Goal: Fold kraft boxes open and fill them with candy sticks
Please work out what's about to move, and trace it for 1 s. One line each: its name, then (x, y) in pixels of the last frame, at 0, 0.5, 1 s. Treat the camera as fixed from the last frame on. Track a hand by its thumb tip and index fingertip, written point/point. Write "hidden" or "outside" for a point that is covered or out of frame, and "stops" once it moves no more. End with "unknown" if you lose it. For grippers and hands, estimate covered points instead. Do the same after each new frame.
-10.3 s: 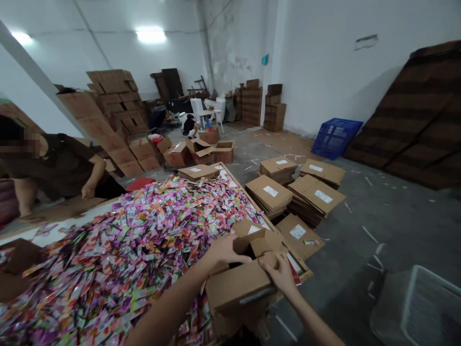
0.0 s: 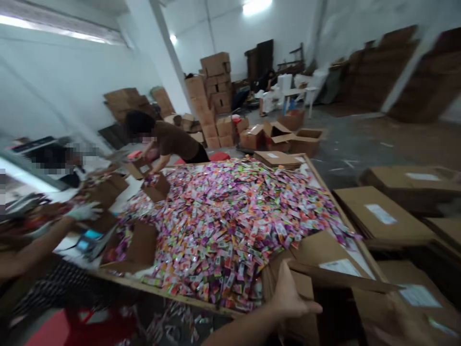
kraft cardboard box: (339, 293) (338, 282) (339, 309)
left hand: (319, 313)/(294, 262) (313, 279)/(298, 252) outside/(341, 283)

